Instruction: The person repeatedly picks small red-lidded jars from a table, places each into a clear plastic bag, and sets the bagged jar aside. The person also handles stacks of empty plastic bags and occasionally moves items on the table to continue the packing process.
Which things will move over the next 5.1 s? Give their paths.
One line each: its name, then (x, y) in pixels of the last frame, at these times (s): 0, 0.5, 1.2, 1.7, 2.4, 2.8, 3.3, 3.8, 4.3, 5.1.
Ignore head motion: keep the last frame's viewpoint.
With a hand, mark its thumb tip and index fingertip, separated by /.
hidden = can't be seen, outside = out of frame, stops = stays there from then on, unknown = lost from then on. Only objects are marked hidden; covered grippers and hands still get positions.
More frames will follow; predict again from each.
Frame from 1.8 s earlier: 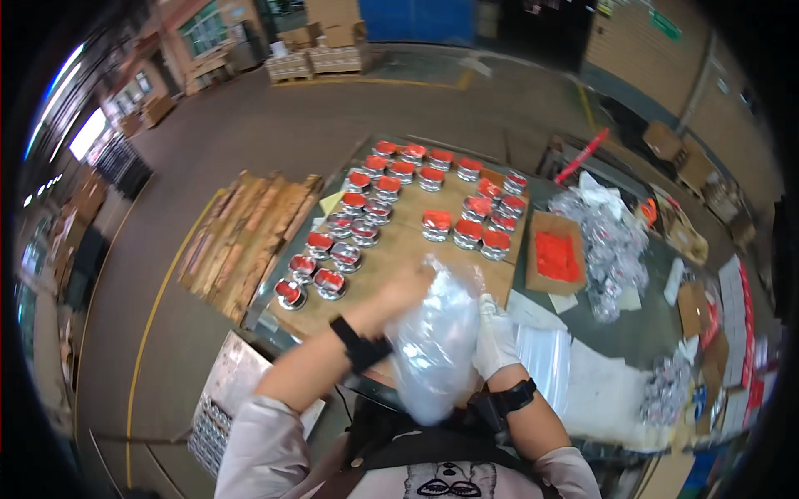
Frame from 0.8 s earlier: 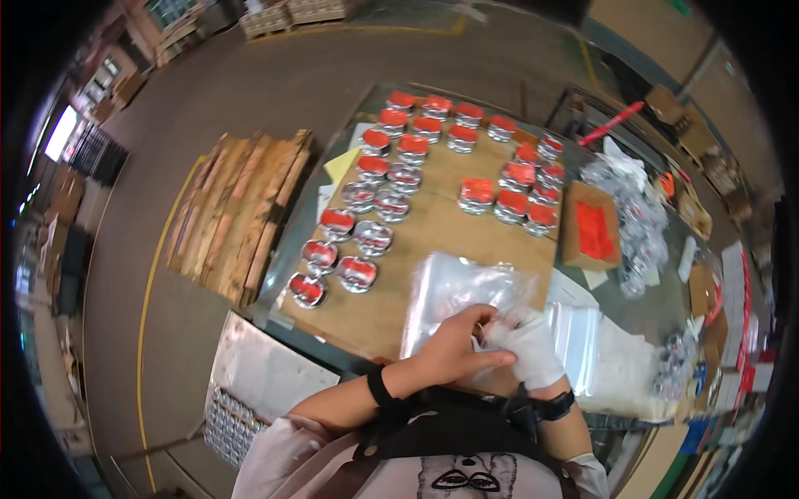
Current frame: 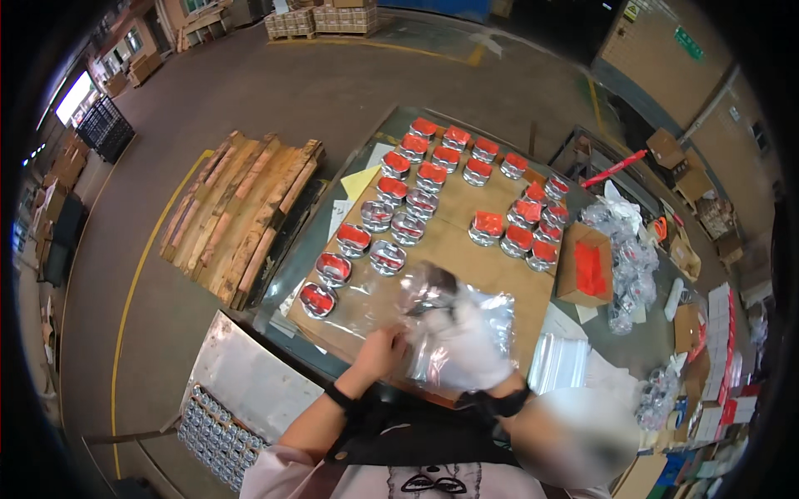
red-topped metal jar: (432, 287) (381, 322) (381, 329) (613, 379) hidden hidden hidden hidden hidden hidden
red-topped metal jar: (387, 257) (387, 257) (387, 257) (387, 257) (387, 257) (394, 252) (421, 312) (395, 313) (387, 313) (634, 392)
clear plastic bag: (381, 312) (382, 326) (385, 326) (611, 377) hidden hidden hidden hidden hidden hidden
clear plastic bag: hidden hidden hidden hidden (474, 340) (315, 278) (379, 315) (399, 310) (392, 313) (629, 388)
left hand: (403, 337)/(405, 329) (401, 343)/(409, 337) (383, 357)/(375, 338) (485, 355)/(481, 344) (456, 344)/(456, 335) (300, 314)/(310, 310) (399, 311)/(407, 311) (375, 308)/(383, 300) (377, 334)/(376, 327) (518, 367)/(526, 351)
right hand: (421, 316)/(421, 304) (372, 339)/(370, 335) (385, 342)/(384, 337) (607, 377)/(608, 371) (497, 334)/(491, 336) (387, 268)/(391, 271) (418, 329)/(427, 324) (401, 312)/(393, 308) (398, 335)/(394, 320) (622, 399)/(626, 388)

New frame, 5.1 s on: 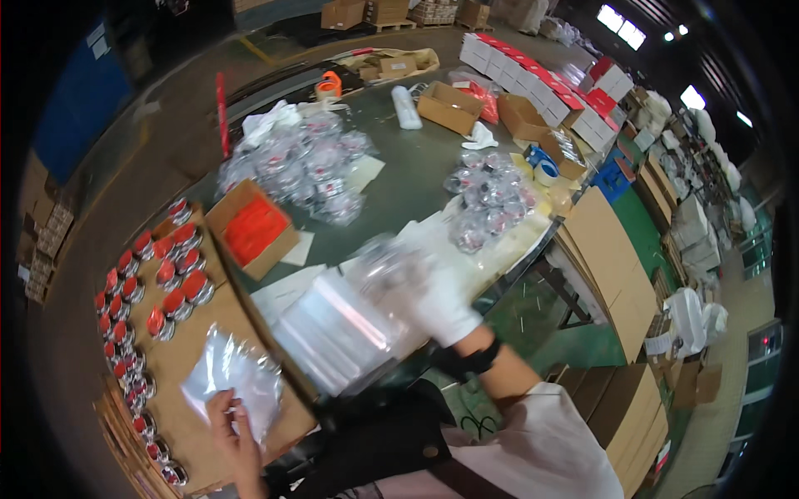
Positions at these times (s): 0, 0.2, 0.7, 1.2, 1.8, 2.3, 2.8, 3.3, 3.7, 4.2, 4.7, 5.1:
red-topped metal jar: (393, 268) (503, 212) hidden hidden hidden hidden hidden hidden hidden hidden hidden hidden
red-topped metal jar: (174, 474) (174, 474) (174, 474) (174, 474) (174, 474) (177, 460) (205, 434) (189, 453) (200, 442) (248, 383) (469, 212) hidden
clear plastic bag: (391, 266) (501, 212) hidden hidden hidden hidden hidden hidden hidden hidden hidden hidden
clear plastic bag: hidden hidden hidden (240, 387) (187, 472) (155, 498) (195, 442) (188, 451) (198, 439) (246, 381) (468, 212) hidden
left hand: (240, 409)/(230, 392) (345, 368)/(341, 356) (336, 375)/(331, 366) (247, 378)/(243, 387) (191, 485)/(186, 473) outside (194, 446)/(194, 440) (179, 458)/(178, 448) (220, 459)/(207, 449) (186, 439)/(177, 421) (247, 382)/(242, 384) (197, 435)/(196, 427)
right hand: (393, 286)/(388, 269) (502, 218)/(505, 211) (459, 246)/(460, 246) (340, 282)/(333, 272) (167, 461)/(182, 464) (166, 456)/(170, 458) (223, 449)/(219, 442) (188, 444)/(185, 428) (210, 446)/(205, 441) (260, 393)/(253, 386) (462, 212)/(464, 208) (196, 402)/(201, 399)

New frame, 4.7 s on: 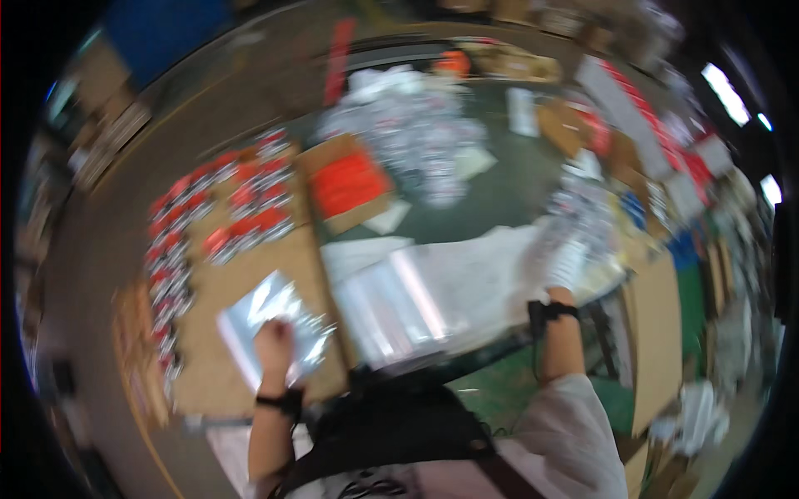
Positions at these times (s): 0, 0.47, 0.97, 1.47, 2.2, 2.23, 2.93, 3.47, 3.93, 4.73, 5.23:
red-topped metal jar: (221, 246) (221, 246) (228, 243) (225, 357) (197, 370) (198, 370) (303, 299) (565, 205) hidden hidden hidden
red-topped metal jar: (169, 363) (169, 363) (169, 363) (169, 363) (169, 363) (169, 363) (169, 363) (169, 363) (169, 363) (192, 339) (195, 353)
clear plastic bag: hidden (233, 341) (167, 375) (215, 359) (204, 362) (205, 362) (308, 296) (565, 204) hidden hidden hidden
clear plastic bag: hidden hidden hidden hidden hidden hidden hidden hidden (211, 364) (233, 365) (193, 359)
left hand: (291, 325)/(286, 325) (221, 360)/(224, 352) (174, 383)/(171, 373) (210, 349)/(218, 345) (220, 383)/(215, 376) (222, 383)/(217, 377) (197, 364)/(193, 349) (281, 326)/(279, 329) (210, 383)/(209, 371) (227, 347)/(232, 346) (209, 369)/(210, 362)
right hand: (555, 237)/(558, 233) (237, 332)/(242, 330) (236, 242)/(243, 242) (239, 366)/(240, 353) (212, 375)/(204, 364) (210, 377)/(201, 368) (316, 313)/(312, 295) (547, 215)/(548, 211) (216, 361)/(222, 359) (193, 355)/(198, 342) (204, 370)/(200, 346)

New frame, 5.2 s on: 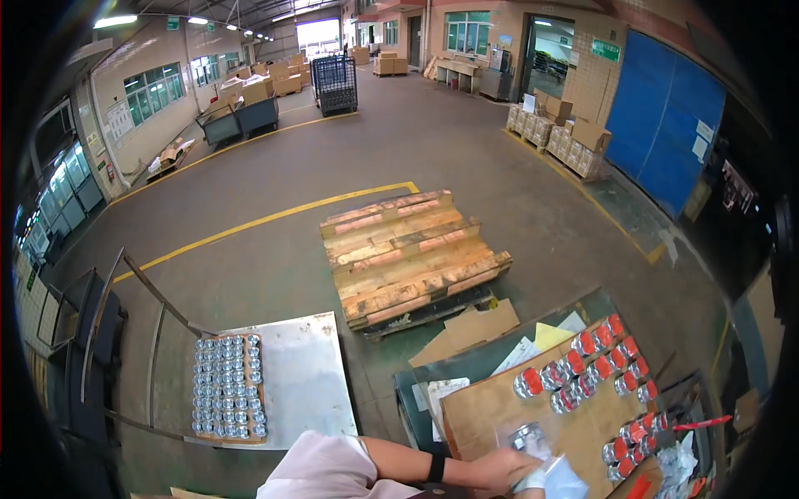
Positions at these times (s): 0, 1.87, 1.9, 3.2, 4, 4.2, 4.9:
red-topped metal jar: (615, 452) (615, 452) (615, 452) (556, 446) (519, 455) (501, 446) outside
clear plastic bag: hidden (532, 482) (529, 481) (513, 433) (521, 452) (504, 444) outside
left hand: (530, 472)/(534, 469) (531, 486)/(528, 478) (530, 485)/(527, 479) (514, 462)/(517, 459) (512, 449)/(517, 442) (481, 455)/(490, 447) outside/(568, 498)

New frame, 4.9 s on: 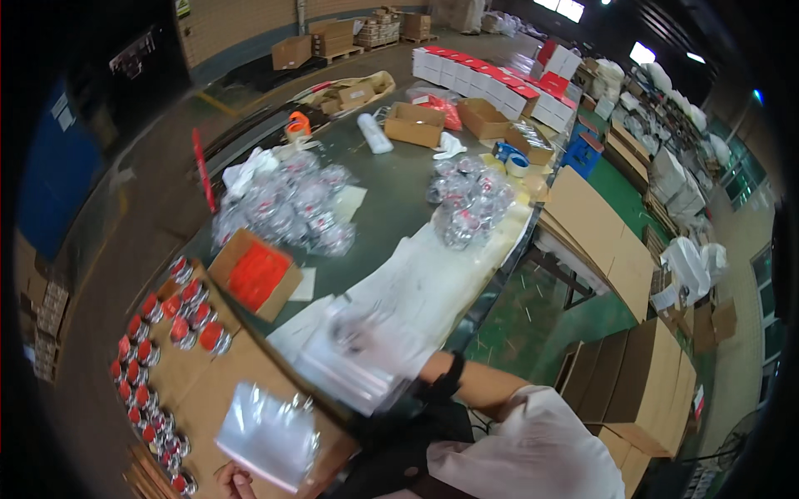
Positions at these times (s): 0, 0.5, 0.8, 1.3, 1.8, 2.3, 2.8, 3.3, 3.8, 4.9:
red-topped metal jar: (350, 332) (415, 244) hidden hidden hidden hidden hidden hidden hidden hidden
red-topped metal jar: (176, 445) (176, 445) (176, 445) (176, 445) (176, 445) (176, 445) (173, 441) (232, 489) outside (473, 259)
clear plastic bag: (348, 329) (414, 243) hidden hidden hidden hidden hidden hidden hidden hidden
clear plastic bag: hidden hidden hidden hidden (253, 407) (223, 465) hidden outside outside (473, 259)
pile of bagged jars: (469, 198) (469, 198) (470, 196) (466, 174) (454, 184) stops
left hand: (238, 477)/(233, 465) (419, 264)/(387, 219) (450, 266)/(435, 210) (438, 231)/(417, 186) (283, 437)/(281, 447) (249, 451)/(247, 448) outside (226, 490)/(224, 482) outside (280, 406)/(271, 413)
right hand: (356, 347)/(352, 338) (420, 248)/(418, 240) (476, 252)/(501, 215) (461, 221)/(488, 193) (449, 278)/(440, 273) (248, 440)/(253, 430) (180, 447)/(183, 444) (245, 491)/(239, 477) outside/(212, 486) (458, 274)/(473, 255)

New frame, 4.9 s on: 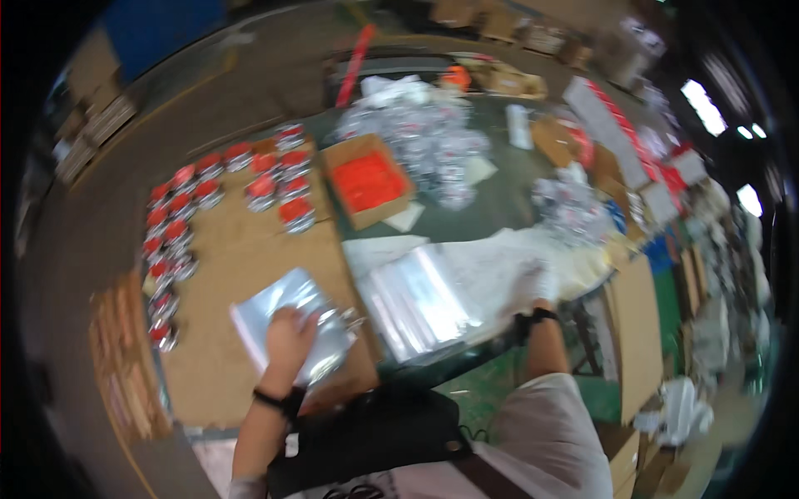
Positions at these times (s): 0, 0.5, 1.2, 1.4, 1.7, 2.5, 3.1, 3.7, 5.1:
red-topped metal jar: (534, 272) hidden hidden hidden hidden hidden (544, 252) (544, 252) hidden
red-topped metal jar: (164, 336) (164, 336) (168, 349) (214, 376) (203, 389) (192, 391) (345, 298) hidden hidden
red-topped metal jar: (297, 215) (297, 215) (297, 215) (297, 215) (297, 215) (297, 215) (297, 215) (297, 215) (217, 381)
clear plastic bag: (533, 272) hidden hidden hidden hidden hidden (544, 251) (544, 251) hidden
clear plastic bag: hidden (262, 349) (226, 373) (200, 391) (179, 384) (184, 384) (343, 295) hidden hidden
clear plastic bag: hidden hidden hidden hidden hidden hidden hidden (291, 336) (186, 373)
left hand: (316, 316)/(301, 318) (243, 351)/(246, 348) (211, 365)/(214, 365) (199, 371)/(204, 363) (179, 385)/(183, 374) (202, 417)/(188, 405) (197, 371)/(197, 355) (298, 330)/(296, 331) (206, 379)/(200, 364)
right hand: (516, 278)/(535, 269) (274, 345)/(279, 344) (170, 367)/(171, 358) (221, 392)/(209, 380) (189, 393)/(193, 386) (206, 394)/(203, 391) (357, 313)/(351, 307) (368, 292)/(363, 285) (228, 386)/(228, 379)

